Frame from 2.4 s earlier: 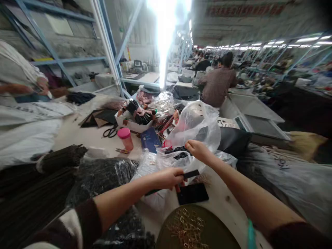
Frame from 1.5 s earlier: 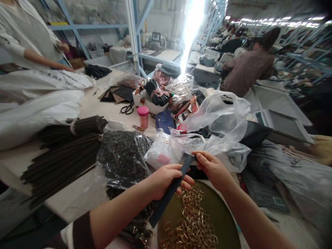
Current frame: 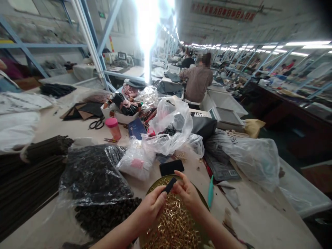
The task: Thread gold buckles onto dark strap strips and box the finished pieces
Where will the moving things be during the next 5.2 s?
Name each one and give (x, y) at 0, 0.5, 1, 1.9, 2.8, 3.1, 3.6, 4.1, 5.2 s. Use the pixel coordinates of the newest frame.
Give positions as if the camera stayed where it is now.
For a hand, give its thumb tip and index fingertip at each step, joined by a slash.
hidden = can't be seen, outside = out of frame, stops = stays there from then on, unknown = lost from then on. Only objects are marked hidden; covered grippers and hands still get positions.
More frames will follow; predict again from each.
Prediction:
dark strap strip: (166, 190) (150, 174) (154, 180) (188, 218) (174, 219) (176, 232) (177, 232) (178, 234) (170, 226)
left hand: (169, 191)/(172, 191) (151, 174)/(152, 182) (157, 182)/(156, 189) (188, 223)/(190, 220) (179, 226)/(177, 232) (173, 238)/(173, 243) (172, 244)/outside (176, 248)/outside (166, 232)/(162, 235)

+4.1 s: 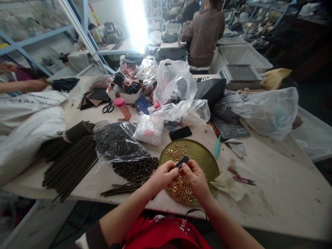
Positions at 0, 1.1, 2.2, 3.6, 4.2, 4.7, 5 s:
dark strap strip: (181, 163) (176, 160) (147, 135) (176, 155) (168, 161) (179, 175) (199, 180)
left hand: (180, 169)/(177, 173) (173, 162)/(170, 165) (147, 135)/(148, 141) (175, 157)/(176, 160) (165, 167)/(169, 157) (181, 173)/(177, 167) (203, 184)/(202, 182)
right hand: (182, 164)/(181, 166) (173, 162)/(173, 163) (170, 99)/(172, 100) (179, 152)/(178, 150) (174, 159)/(172, 161) (182, 175)/(181, 173) (207, 177)/(208, 179)

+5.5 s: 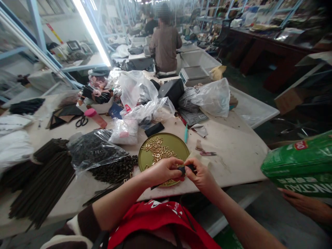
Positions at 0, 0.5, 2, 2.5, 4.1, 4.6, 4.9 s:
dark strap strip: (182, 170) (172, 179) (219, 179) (254, 185) (320, 171) outside hidden
left hand: (185, 174)/(187, 166) (175, 186)/(169, 189) (204, 171)/(205, 174) (225, 174)/(227, 178) (251, 165)/(240, 162) unknown
right hand: (185, 167)/(184, 166) (178, 174)/(178, 174) (237, 190)/(231, 190) (288, 201)/(281, 193) outside outside outside

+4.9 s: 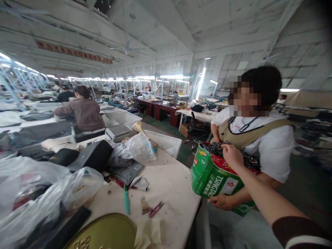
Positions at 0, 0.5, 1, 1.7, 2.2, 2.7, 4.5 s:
right hand: (225, 147)/(222, 145) outside outside outside outside outside unknown

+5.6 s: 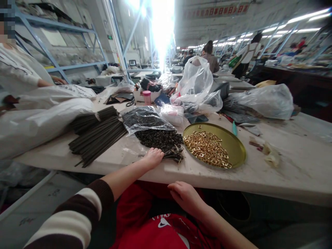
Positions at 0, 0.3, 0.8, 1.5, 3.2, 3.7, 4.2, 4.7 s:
bundle of dark straps with gold buckles: (164, 155) (166, 155) (192, 157) outside outside hidden hidden hidden
left hand: (161, 157)/(162, 158) (165, 158)/(163, 157) (195, 169)/(197, 156) (194, 175)/(192, 168) (203, 191)/(200, 186) (197, 193)/(195, 188) (198, 193)/(195, 188) (197, 197)/(195, 191)
right hand: (173, 191)/(168, 191) (170, 194)/(164, 194) (210, 149)/(205, 152) outside outside outside outside outside

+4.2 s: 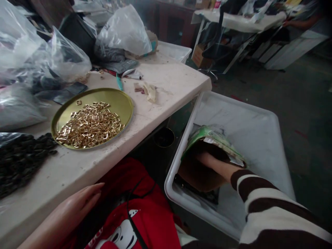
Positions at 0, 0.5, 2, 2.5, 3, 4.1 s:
green cardboard box with white label: (210, 158) (211, 161) (219, 153) (226, 136) (229, 147) (220, 154)
left hand: (100, 196)/(105, 187) (103, 199)/(107, 188) (133, 141)/(140, 135) (137, 141)/(142, 137) (136, 146)/(143, 141) (139, 139)/(144, 138)
right hand: (198, 166)/(194, 160) (189, 184)/(191, 179) (187, 136)/(189, 135) (195, 121)/(197, 121) (194, 140)/(196, 141) (190, 145)/(193, 146)

